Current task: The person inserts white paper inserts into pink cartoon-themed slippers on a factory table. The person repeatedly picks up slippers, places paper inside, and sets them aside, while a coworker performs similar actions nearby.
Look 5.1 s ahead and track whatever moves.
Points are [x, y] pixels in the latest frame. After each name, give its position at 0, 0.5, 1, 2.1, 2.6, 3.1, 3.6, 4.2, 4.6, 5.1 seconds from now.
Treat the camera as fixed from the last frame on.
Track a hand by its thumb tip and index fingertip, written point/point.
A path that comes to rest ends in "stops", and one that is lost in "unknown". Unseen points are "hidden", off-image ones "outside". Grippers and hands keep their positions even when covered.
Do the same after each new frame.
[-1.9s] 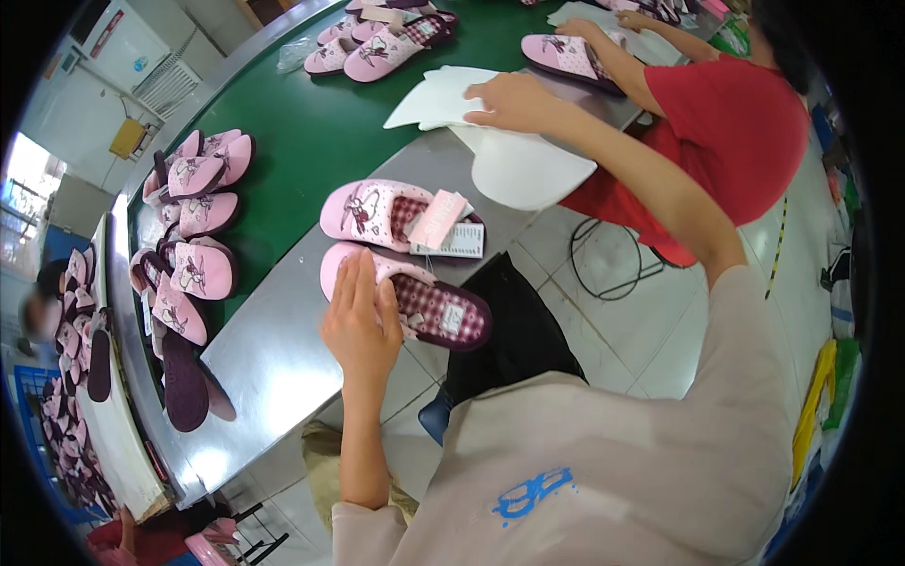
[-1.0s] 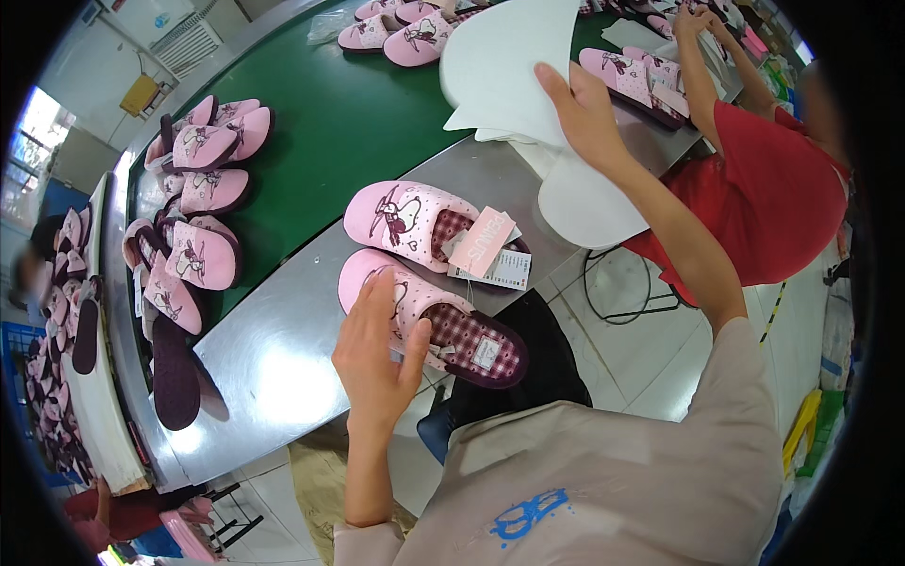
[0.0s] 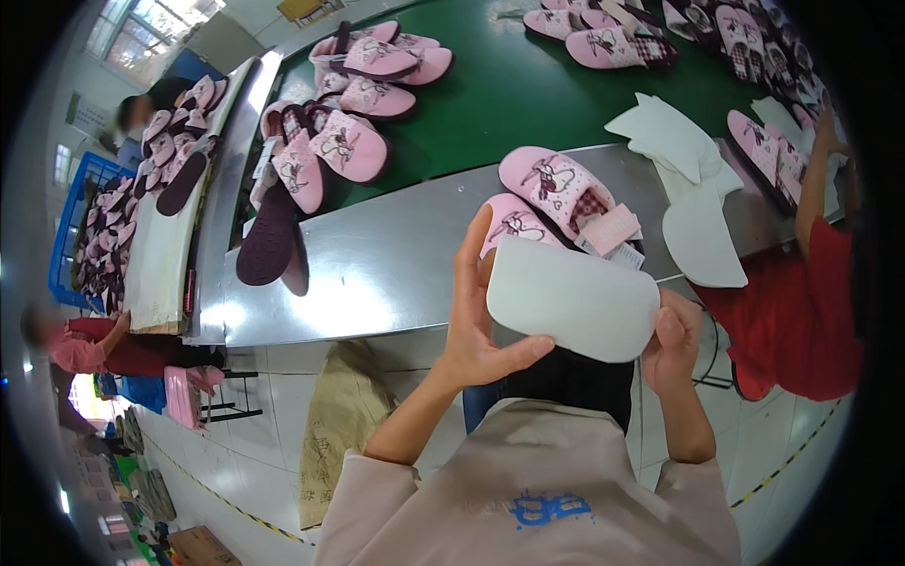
pink cartoon slipper: [563, 195] [563, 195] [563, 190] [567, 211] [571, 204] [568, 201] [571, 199] [578, 202] [576, 215] [569, 210]
white paper insert: [573, 300] [701, 274] [702, 310] [598, 227] [589, 207] hidden hidden hidden hidden hidden
left hand: [556, 359]/[481, 209] [593, 266]/[583, 187] [594, 241]/[601, 204] [538, 229]/[565, 156] [555, 229]/[565, 166] [561, 226]/[564, 163] [556, 222]/[558, 160] [574, 215]/[584, 155] [562, 220]/[565, 159] [553, 214]/[550, 153]
right hand: [659, 312]/[630, 313] [715, 305]/[713, 269] [718, 326]/[709, 309] [594, 248]/[615, 241] [582, 220]/[593, 213] [578, 214]/[580, 206] [567, 232]/[579, 218] [578, 236]/[583, 223] [583, 193]/[588, 178] [577, 197]/[588, 190]

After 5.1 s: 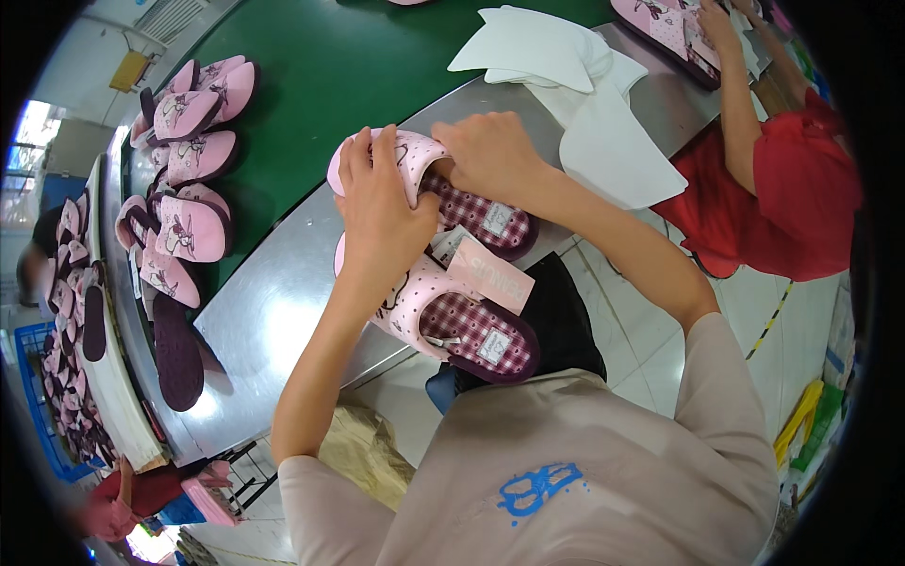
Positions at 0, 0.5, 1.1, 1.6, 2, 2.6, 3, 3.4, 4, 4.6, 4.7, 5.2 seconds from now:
pink cartoon slipper: [438, 187] [433, 182] [430, 185] [431, 186] [424, 192] [437, 207] [434, 204] [437, 203] [436, 204] [438, 202] stops
left hand: [421, 201]/[389, 133] [419, 205]/[392, 135] [399, 201]/[364, 133] [388, 205]/[382, 126] [397, 217]/[368, 146] [450, 303]/[388, 258] [451, 287]/[387, 253] [453, 284]/[394, 243] [431, 287]/[393, 242] stops
right hand: [443, 165]/[454, 151] [448, 163]/[448, 134] [443, 188]/[435, 148] [447, 186]/[439, 152] [447, 187]/[447, 167] [498, 246]/[500, 230] [481, 252]/[480, 232] [472, 247]/[471, 233] [468, 245]/[460, 232] [467, 240]/[462, 234] [469, 236]/[463, 230] [462, 230]/[459, 223]

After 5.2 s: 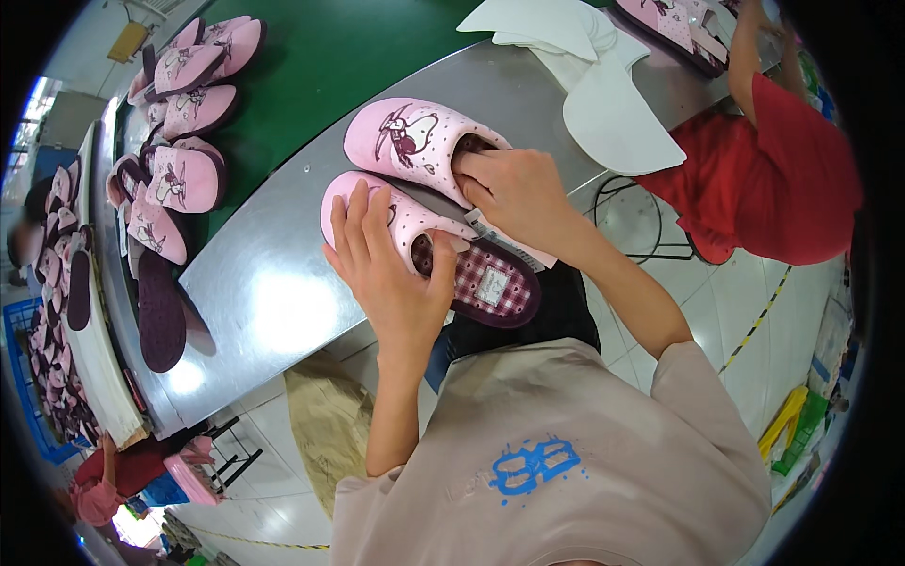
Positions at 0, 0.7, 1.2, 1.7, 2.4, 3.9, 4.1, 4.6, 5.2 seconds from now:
pink cartoon slipper: [441, 147] [440, 149] [439, 150] [437, 149] outside hidden hidden hidden hidden
pink cartoon slipper: [430, 246] [432, 249] [432, 251] [432, 240] outside hidden hidden hidden hidden
pink cartoon slipper: [160, 311] [160, 311] [160, 311] [160, 311] [172, 292] [422, 280] [439, 276] [448, 262] [470, 223]
pink cartoon slipper: hidden hidden hidden hidden hidden [450, 148] [478, 135] [487, 145] [487, 145]
white paper insert: [617, 125] [617, 125] [617, 125] [617, 125] [617, 125] [617, 125] [617, 125] [617, 125] [590, 124]
left hand: [435, 236]/[387, 190] [426, 256]/[395, 197] [431, 225]/[403, 195] [437, 239]/[396, 188] [190, 293]/[152, 303] [385, 266]/[344, 183] [427, 281]/[409, 203] [417, 239]/[421, 214] [437, 201]/[445, 171]
right hand: [462, 180]/[458, 174] [460, 179]/[457, 170] [460, 180]/[456, 172] [461, 227]/[460, 192] outside [548, 127]/[533, 121] [566, 146]/[549, 137] [598, 143]/[602, 74] [599, 161]/[604, 98]

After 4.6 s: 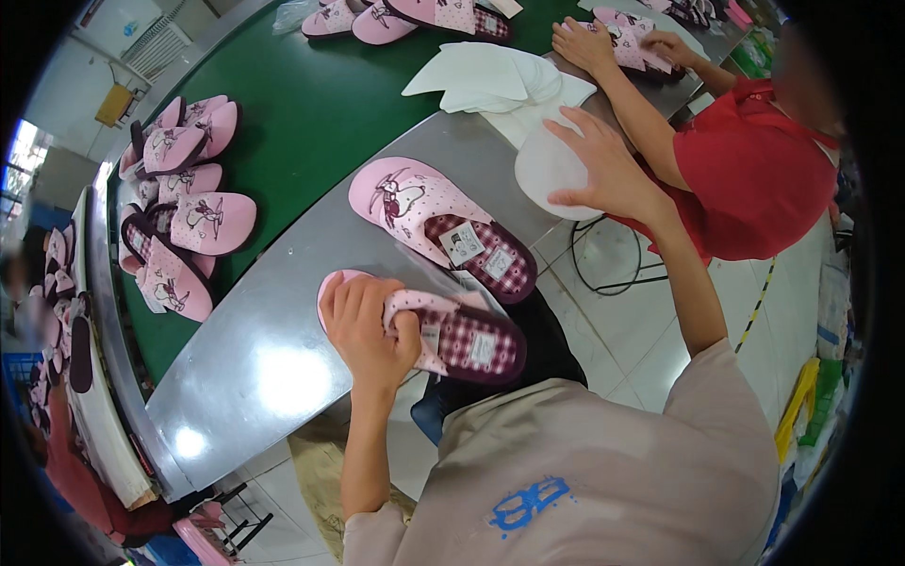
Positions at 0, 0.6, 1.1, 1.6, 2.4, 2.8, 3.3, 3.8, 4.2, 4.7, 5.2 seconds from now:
pink cartoon slipper: [424, 328] [441, 291] [433, 300] [427, 303] [424, 303] [423, 305] [432, 339] stops
white paper insert: [554, 173] [544, 177] [554, 151] [527, 117] [514, 123] [513, 124] [580, 140] [503, 437] [477, 422] [478, 450] [498, 434]
small stack of white paper inserts: [549, 167] [535, 171] [545, 153] [526, 128] [530, 139] stops
left hand: [395, 311]/[395, 288] [408, 275]/[412, 246] [397, 299]/[397, 256] [392, 305]/[363, 245] [399, 303]/[383, 252] [399, 298]/[380, 251] [435, 345]/[371, 267] [519, 440]/[387, 321] [431, 416]/[353, 337] [491, 494]/[351, 361] [491, 437]/[373, 342]
right hand: [553, 192]/[548, 124] [557, 208]/[553, 147] [595, 194]/[586, 150] [537, 108]/[548, 80] [511, 140]/[520, 111] [537, 128]/[524, 103] [617, 179]/[596, 136] [525, 386]/[514, 377] [538, 417]/[557, 325] [520, 368]/[476, 392] [524, 426]/[515, 365]

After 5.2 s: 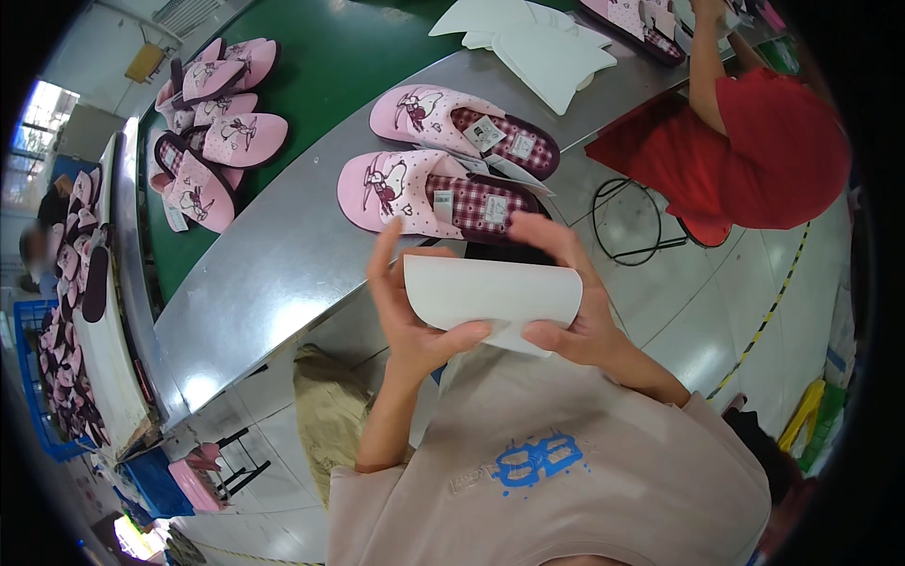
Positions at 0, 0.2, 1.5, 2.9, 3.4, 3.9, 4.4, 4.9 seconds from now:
pink cartoon slipper: [438, 197] [438, 197] [417, 202] [397, 205] [409, 197] [415, 200] [403, 226] [407, 231]
white paper insert: [492, 297] [522, 233] [454, 194] [422, 202] [410, 186] [418, 219] hidden hidden
left hand: [489, 331]/[381, 222] [444, 262]/[392, 162] [395, 259]/[380, 175] [413, 245]/[387, 174] [388, 222]/[373, 174] [350, 201]/[347, 174] [349, 224]/[359, 205] [353, 255]/[368, 226]
right hand: [524, 324]/[519, 259] [541, 261]/[545, 207] [466, 219]/[453, 170] [411, 221]/[387, 182] [423, 240]/[422, 200] [399, 249]/[413, 231] [432, 310]/[412, 255] [403, 289]/[389, 260]

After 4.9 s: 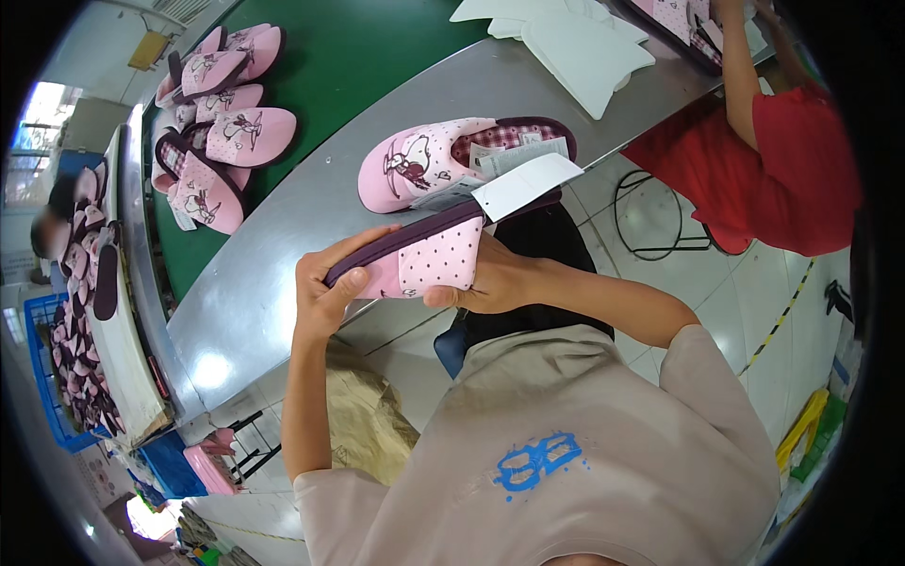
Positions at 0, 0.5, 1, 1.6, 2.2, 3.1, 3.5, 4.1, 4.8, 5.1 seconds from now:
pink cartoon slipper: [431, 252] [426, 245] [427, 239] [434, 247] [447, 247] [439, 240] [433, 221] [447, 248] [393, 252] [398, 245]
left hand: [371, 269]/[387, 232] [354, 257]/[376, 224] [350, 250]/[370, 218] [353, 244]/[373, 217] [373, 254]/[397, 218] [377, 246]/[392, 210] [371, 218]/[384, 200] [367, 205]/[387, 204] [393, 253]/[354, 203] [373, 236]/[366, 201]
right hand: [424, 304]/[409, 268] [440, 296]/[423, 270] [454, 272]/[457, 274] [432, 275]/[412, 258] [442, 275]/[413, 254] [426, 291]/[391, 263] [427, 259]/[410, 217] [455, 292]/[474, 270] [457, 204]/[440, 191] [472, 164]/[461, 118]

